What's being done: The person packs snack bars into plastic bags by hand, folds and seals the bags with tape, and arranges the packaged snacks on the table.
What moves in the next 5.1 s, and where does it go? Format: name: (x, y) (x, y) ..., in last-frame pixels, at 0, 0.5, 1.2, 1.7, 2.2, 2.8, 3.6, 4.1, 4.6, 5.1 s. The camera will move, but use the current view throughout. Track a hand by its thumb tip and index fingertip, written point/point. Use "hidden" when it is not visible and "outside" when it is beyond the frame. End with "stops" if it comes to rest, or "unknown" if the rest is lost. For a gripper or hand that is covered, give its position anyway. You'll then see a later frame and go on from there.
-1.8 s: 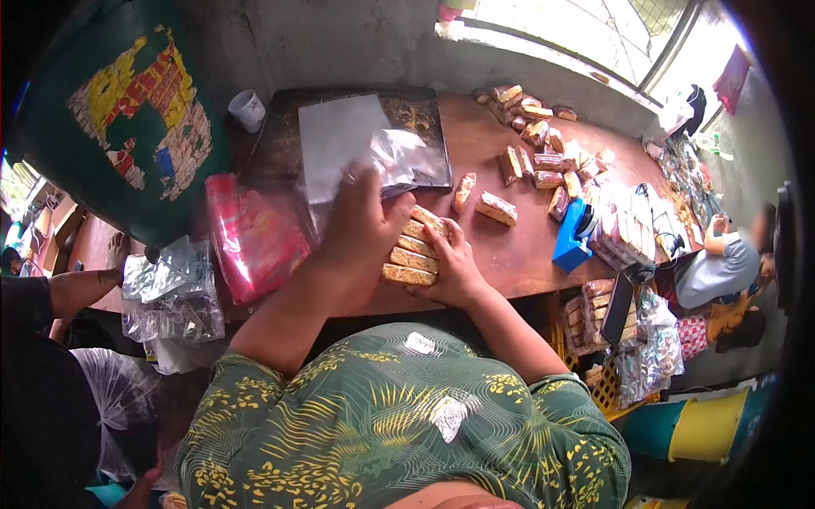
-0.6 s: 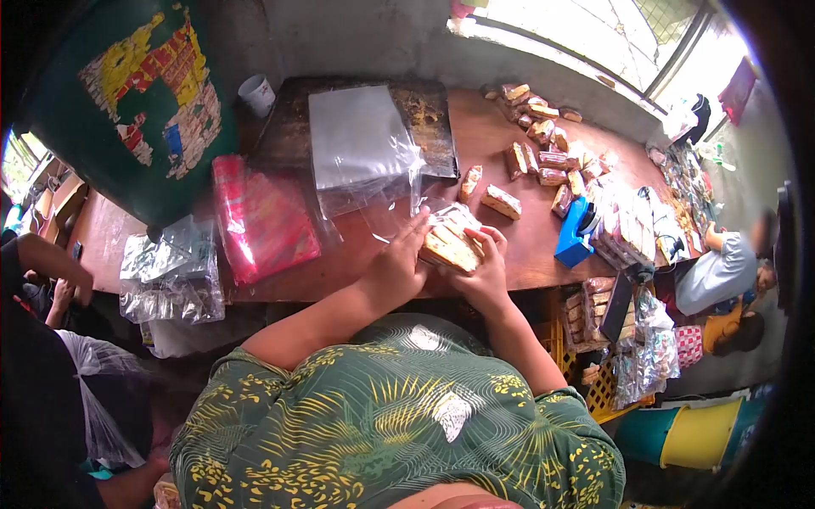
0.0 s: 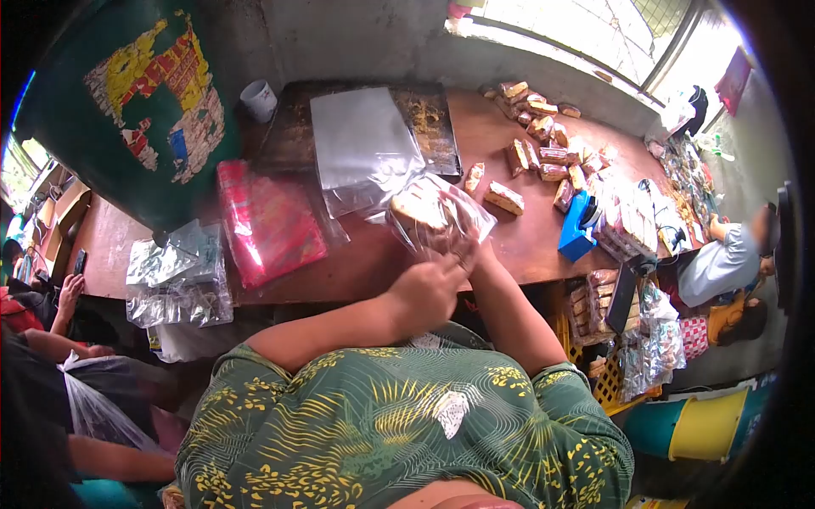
clear plastic bag: (436, 219) (428, 238) (400, 221) (391, 218) stops
stack of five snack bars: (423, 210) (412, 224) (392, 200) stops
wrapped snack bar: (474, 177) (474, 177) (475, 180) (481, 204) (489, 228) (482, 228) (482, 234) (480, 232) (483, 241) (485, 238)
pair of wrapped snack bars: (522, 155) (522, 155) (522, 155) (522, 155) (522, 148) (480, 156) stops
wrapped snack bar: (554, 171) (554, 171) (554, 171) (554, 171) (539, 167) (522, 163) (529, 163) (501, 221) (486, 237) (487, 236)
wrapped snack bar: (564, 193) (564, 193) (564, 193) (564, 193) (564, 193) (564, 193) (564, 193) (564, 193) (547, 198) (507, 207)
left hand: (449, 295)/(477, 253) (444, 323)/(489, 292) (392, 243)/(408, 209) (487, 224)/(481, 194) (476, 253)/(498, 230) (475, 255)/(485, 231) (474, 259)/(483, 236) (472, 257)/(481, 231) stops
right hand: (428, 227)/(433, 194) (417, 269)/(435, 228) (457, 199)/(464, 176) (498, 225)/(498, 221) (514, 147)/(524, 145) (523, 151)/(536, 154) (545, 163)/(552, 163) (519, 241)/(517, 235) (532, 198)/(547, 187) (540, 147)/(550, 142)

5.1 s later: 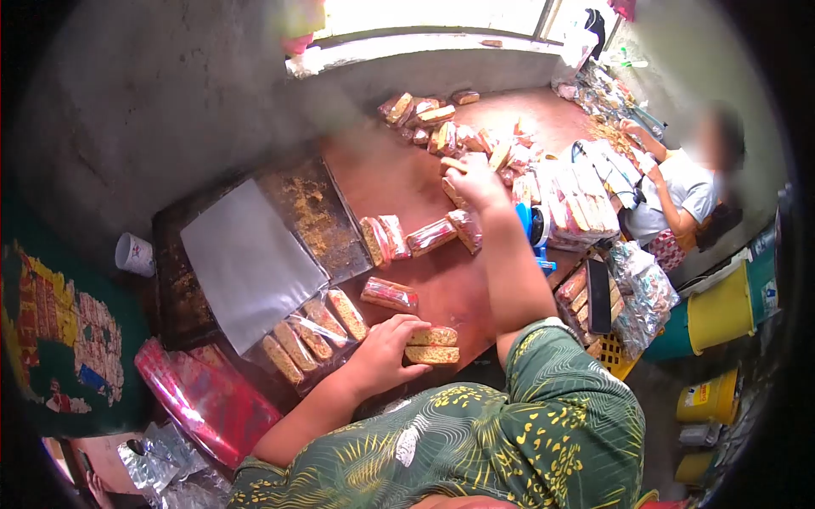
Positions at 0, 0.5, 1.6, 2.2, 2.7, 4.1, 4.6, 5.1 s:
wrapped snack bar: (432, 355) (431, 355) (432, 354) (430, 355) (430, 354) (447, 362) (442, 363) (447, 354)
wrapped snack bar: (433, 336) (433, 336) (433, 338) (431, 337) (431, 337) (448, 350) (445, 351) (450, 340)
wrapped snack bar: (466, 230) (466, 230) (466, 230) (466, 230) (466, 230) (444, 311) (444, 309) (494, 305)
wrapped snack bar: (456, 191) (415, 213) (415, 213) (415, 213) (391, 214) (454, 322) (454, 306) (452, 304)
wrapped snack bar: hidden hidden (463, 217) (467, 229) hidden (449, 297) (442, 283) (442, 283)
left hand: (429, 367)/(428, 326) (427, 369)/(426, 327) (430, 370)/(427, 327) (428, 370)/(427, 326) (427, 369)/(428, 325) (446, 375)/(430, 297) (438, 379)/(432, 307) (441, 368)/(442, 329)
right hand: (452, 171)/(461, 158) (477, 183)/(484, 171) (448, 200)/(449, 191) (463, 214)/(468, 206) (422, 213)/(422, 194) (488, 300)/(459, 281) (473, 342)/(466, 331) (511, 334)/(518, 323)

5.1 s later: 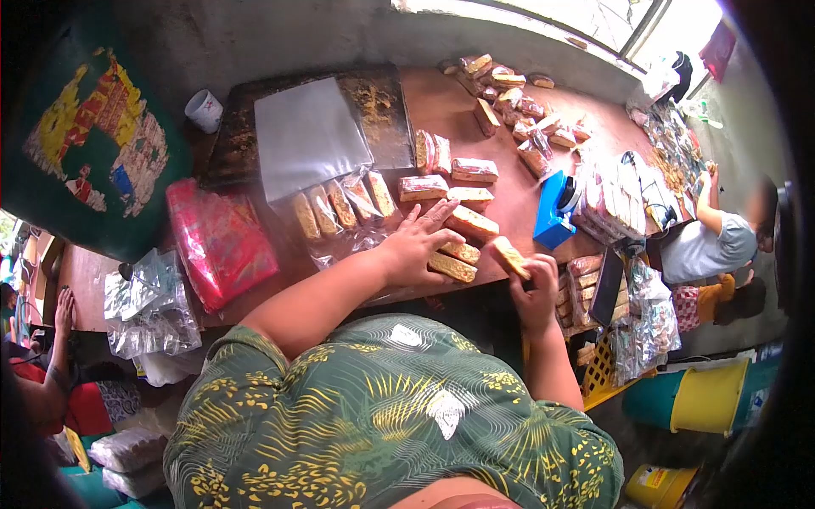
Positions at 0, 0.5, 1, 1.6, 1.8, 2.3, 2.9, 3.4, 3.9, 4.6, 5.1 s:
clear plastic bag: (349, 225) (349, 225) (349, 225) (349, 225) (349, 225) (361, 233) (363, 234) (369, 234) (369, 241) (358, 250) (373, 281)
stack of five snack bars: (343, 204) (343, 204) (343, 204) (343, 204) (343, 204) (343, 204) (343, 204) (345, 215) (339, 219) (355, 207) (410, 280)
wrapped snack bar: (452, 267) (467, 252) (457, 267) (449, 258) (445, 253) (472, 287) (390, 277) (367, 274) (353, 284) (315, 265) (346, 320)
wrapped snack bar: (460, 251) (473, 237) (460, 250) (452, 243) (451, 239) (459, 276) (387, 262) (377, 259) (365, 270) (334, 265) (345, 301)
wrapped snack bar: (509, 257) (534, 227) (469, 236) (455, 229) (455, 225) (449, 262) (414, 250) (389, 241) (381, 253) (355, 263) (346, 280)
wrapped snack bar: (472, 223) (486, 222) (475, 220) (466, 215) (463, 213) (440, 250) (416, 237) (399, 228) (390, 240) (372, 263) (346, 264)
wrapped snack bar: (470, 196) (486, 206) (474, 201) (475, 202) (475, 203) (429, 244) hidden hidden (397, 231) (387, 262) (368, 250)
left hand: (442, 280)/(456, 241) (454, 263)/(470, 229) (452, 278)/(472, 215) (451, 250)/(467, 206) (448, 257)/(454, 214) (348, 277)/(339, 252) (361, 299)/(356, 300) (400, 308)/(395, 300) (370, 312)/(358, 270) (306, 262)/(316, 241) (353, 245)/(368, 247)
right hand: (516, 276)/(526, 264) (539, 246)/(546, 237) (510, 201)/(490, 192) (438, 269)/(457, 208) (441, 265)/(458, 209) (466, 313)/(459, 246) (392, 296)/(417, 256) (398, 284)/(416, 246) (397, 294)/(396, 271) (417, 366)/(403, 333) (393, 237)/(396, 236)

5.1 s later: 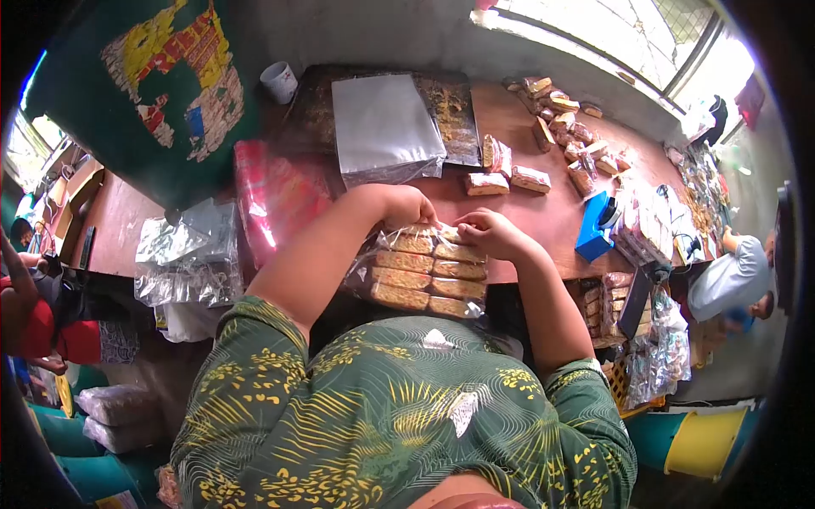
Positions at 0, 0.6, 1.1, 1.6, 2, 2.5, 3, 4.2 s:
clear plastic bag: (423, 270) (423, 262) (425, 262) (449, 200) (432, 230) stops
stack of five snack bars: (458, 274) (462, 270) (463, 271) (484, 206) (473, 236) stops
wrapped snack bar: (399, 298) (400, 294) (402, 296) (412, 278) (420, 260) (421, 261) (418, 261) hidden
wrapped snack bar: (401, 279) (404, 273) (406, 276) (412, 258) (417, 242) (417, 243) (416, 243) hidden
wrapped snack bar: (404, 261) (407, 254) (409, 257) (414, 240) (419, 224) stops
wrapped snack bar: (407, 244) (410, 235) (411, 238) (416, 223) (421, 208) stops
wrapped snack bar: (433, 233) (413, 219) (414, 221) (419, 207) (425, 193) stops
left hand: (419, 226)/(431, 232) (402, 206)/(396, 209) (404, 211)/(400, 209) (416, 201)/(401, 203) (400, 270)/(390, 267) (398, 269)/(395, 264) (391, 273)/(383, 270) (444, 280)/(444, 275)
right hand: (458, 225)/(458, 226) (467, 226)/(471, 231) (468, 224)/(475, 224) (495, 234)/(513, 229) (479, 286)/(488, 281) (485, 282)/(486, 277) stops

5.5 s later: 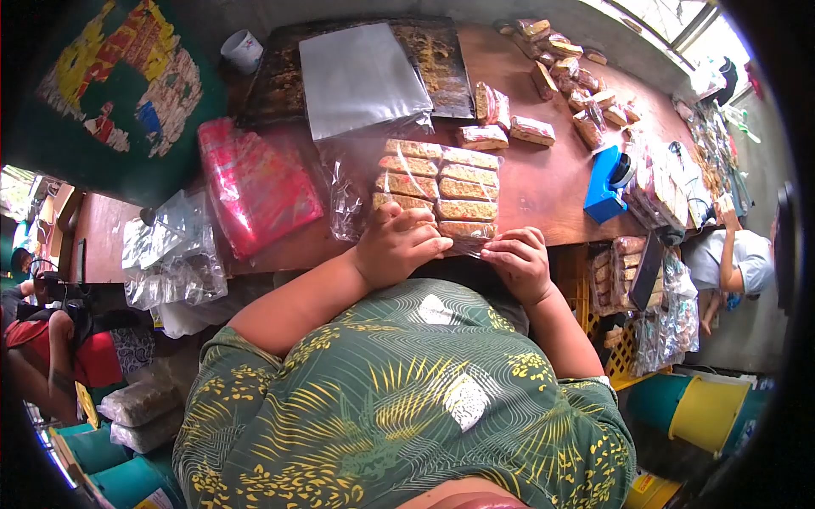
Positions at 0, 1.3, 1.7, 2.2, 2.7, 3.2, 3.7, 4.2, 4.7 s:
clear plastic bag: (427, 192) (427, 188) (424, 185) (430, 179) (431, 176) (431, 178) (429, 178) (426, 173) (424, 172)
stack of five snack bars: (467, 193) (468, 191) (467, 186) (469, 181) (471, 180) (470, 181) (470, 181) (470, 173) (468, 171)
left hand: (439, 249)/(441, 247) (440, 237)/(437, 236) (446, 228)/(441, 222) (440, 223)/(463, 220) (434, 222)/(460, 222) (433, 221)/(460, 220) (437, 219)/(462, 220) (446, 215)/(460, 206) (443, 223)/(455, 201)
right hand: (489, 257)/(487, 254) (490, 242)/(496, 239) (490, 230)/(496, 230) (493, 222)/(495, 221) (545, 204)/(550, 194) (622, 187)/(620, 196) (518, 231)/(522, 227) (474, 220)/(478, 208) (474, 195)/(478, 178)

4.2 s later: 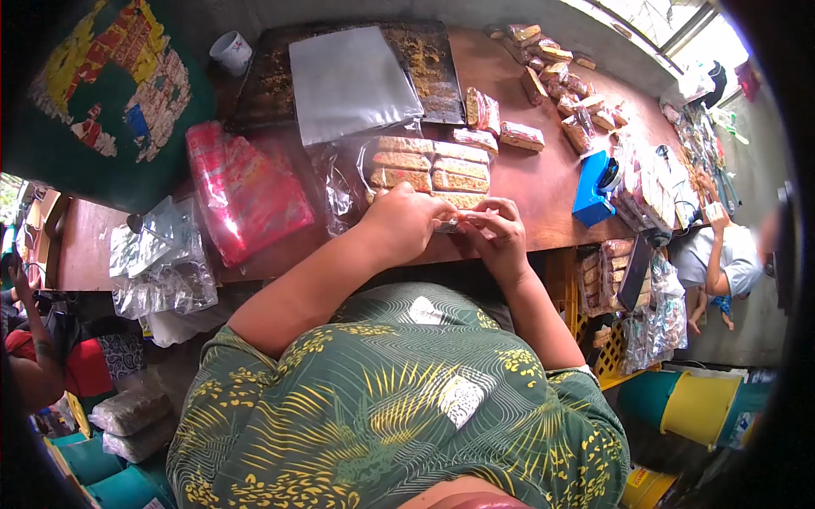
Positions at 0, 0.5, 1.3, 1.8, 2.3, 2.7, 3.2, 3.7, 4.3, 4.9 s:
clear plastic bag: (418, 179) (416, 179) (405, 193) (404, 189) (401, 182) (401, 180) (405, 176) (410, 177) (407, 179) (403, 180)
stack of five snack bars: (461, 179) (460, 178) (450, 184) (448, 183) (448, 179) (449, 178) (450, 174) (452, 175) (451, 186) (443, 187)
wrapped snack bar: hidden hidden (394, 232) (392, 227) (386, 219) (382, 215) (386, 213) (393, 214) (390, 212) (384, 210)
wrapped snack bar: hidden hidden (393, 213) (387, 207) (384, 198) stops
wrapped snack bar: (401, 160) (401, 161) (390, 173) (388, 166) (389, 162) (390, 158) (391, 158) (394, 156) (391, 155) (387, 155)
wrapped snack bar: (404, 145) (403, 145) (389, 155) (389, 150) (389, 145) (392, 143) (392, 142) (397, 140) (394, 140) (389, 139)
left hand: (437, 222)/(451, 213) (435, 230)/(447, 208) (359, 262)/(358, 265) (362, 244)/(359, 241) (353, 228)/(351, 220) (348, 218)/(346, 210) (363, 220)/(368, 213) (368, 221)/(357, 218) (363, 219)/(353, 217) (360, 215)/(349, 215)
right hand: (465, 226)/(468, 214) (466, 201)/(469, 185) (412, 249)/(412, 244) (416, 250)/(409, 243) (414, 228)/(413, 221) (413, 219)/(413, 215) (414, 216)/(415, 213) (451, 215)/(447, 200) (611, 191)/(602, 193) (599, 214)/(599, 222)

